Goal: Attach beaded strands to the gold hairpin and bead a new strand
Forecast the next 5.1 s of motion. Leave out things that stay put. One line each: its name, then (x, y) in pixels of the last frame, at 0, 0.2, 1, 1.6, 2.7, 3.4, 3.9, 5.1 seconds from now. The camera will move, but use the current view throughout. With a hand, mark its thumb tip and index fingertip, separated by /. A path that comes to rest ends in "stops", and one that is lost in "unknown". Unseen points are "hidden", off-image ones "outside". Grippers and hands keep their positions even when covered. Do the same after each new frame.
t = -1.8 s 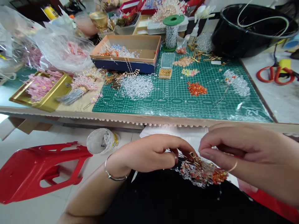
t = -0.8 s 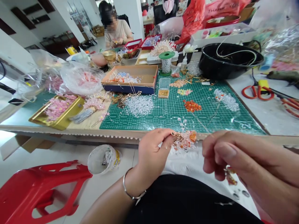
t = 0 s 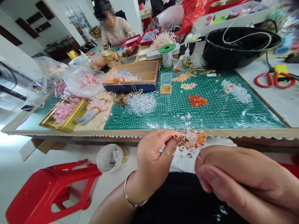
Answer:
gold hairpin with orange and clear beads: (190, 141) (190, 141) (189, 141) (187, 138) (198, 173) (208, 161) (201, 158) (211, 178)
left hand: (176, 137)/(184, 137) (177, 137)/(184, 138) (176, 137)/(183, 138) (176, 139)/(182, 137) (187, 160)/(197, 159) (205, 155)/(203, 160) (194, 159)/(196, 164) (210, 169)/(203, 164)

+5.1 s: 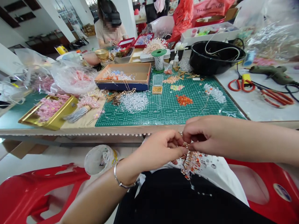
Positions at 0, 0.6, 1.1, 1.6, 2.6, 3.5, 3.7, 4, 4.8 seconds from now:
gold hairpin with orange and clear beads: (191, 159) (190, 148) (171, 117) (168, 118) (169, 117) (170, 118) (170, 119) (169, 119) (167, 118)
left hand: (190, 151)/(185, 149) (185, 143)/(183, 143) (168, 127)/(172, 127) (164, 126)/(166, 124) (163, 130)/(166, 125) (162, 130)/(168, 125) (163, 131)/(169, 127) (161, 130)/(166, 125) (159, 128)/(163, 122)
right hand: (191, 144)/(195, 149) (187, 107)/(177, 98) (176, 143)/(162, 140) (173, 131)/(173, 131) (173, 128)/(172, 131) (180, 139)/(170, 135) (181, 139)/(173, 140) (177, 147)/(171, 149) (178, 148)/(170, 154)

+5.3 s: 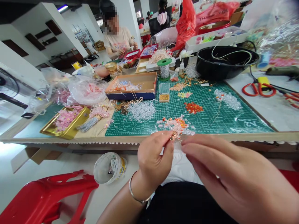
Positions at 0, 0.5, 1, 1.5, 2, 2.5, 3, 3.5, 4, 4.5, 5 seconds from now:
gold hairpin with orange and clear beads: (177, 129) (174, 128) (177, 131) (180, 133) (176, 129) (175, 123) (174, 125) (178, 127) stops
left hand: (170, 141)/(176, 134) (169, 142)/(176, 135) (169, 140)/(173, 134) (169, 141)/(173, 134) (167, 137)/(169, 130) (166, 131)/(172, 127) (168, 135)/(175, 130) (172, 134)/(176, 131) (171, 136)/(179, 132) (170, 136)/(177, 131) (171, 132)/(177, 130)
right hand: (195, 155)/(183, 151) (180, 150)/(179, 157) (192, 157)/(174, 154) (198, 176)/(181, 182) (202, 182)/(191, 191) unknown

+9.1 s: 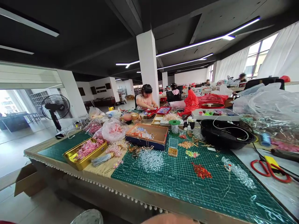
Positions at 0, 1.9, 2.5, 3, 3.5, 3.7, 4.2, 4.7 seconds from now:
gold hairpin with orange and clear beads: hidden outside outside outside (199, 208) (216, 218) (211, 159) (217, 125)
red-handled pliers: hidden (290, 193) (290, 193) (290, 193) (290, 193) (290, 193) outside outside

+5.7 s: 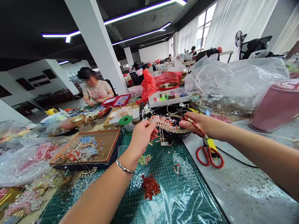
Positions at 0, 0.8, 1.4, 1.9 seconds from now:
gold hairpin with orange and clear beads: (163, 124) (162, 167) outside outside
red-handled pliers: (195, 126) (220, 158) stops
left hand: (156, 123)/(156, 129) (150, 167)/(150, 175) outside outside
right hand: (177, 125)/(188, 127) (203, 212)/(189, 190) outside outside

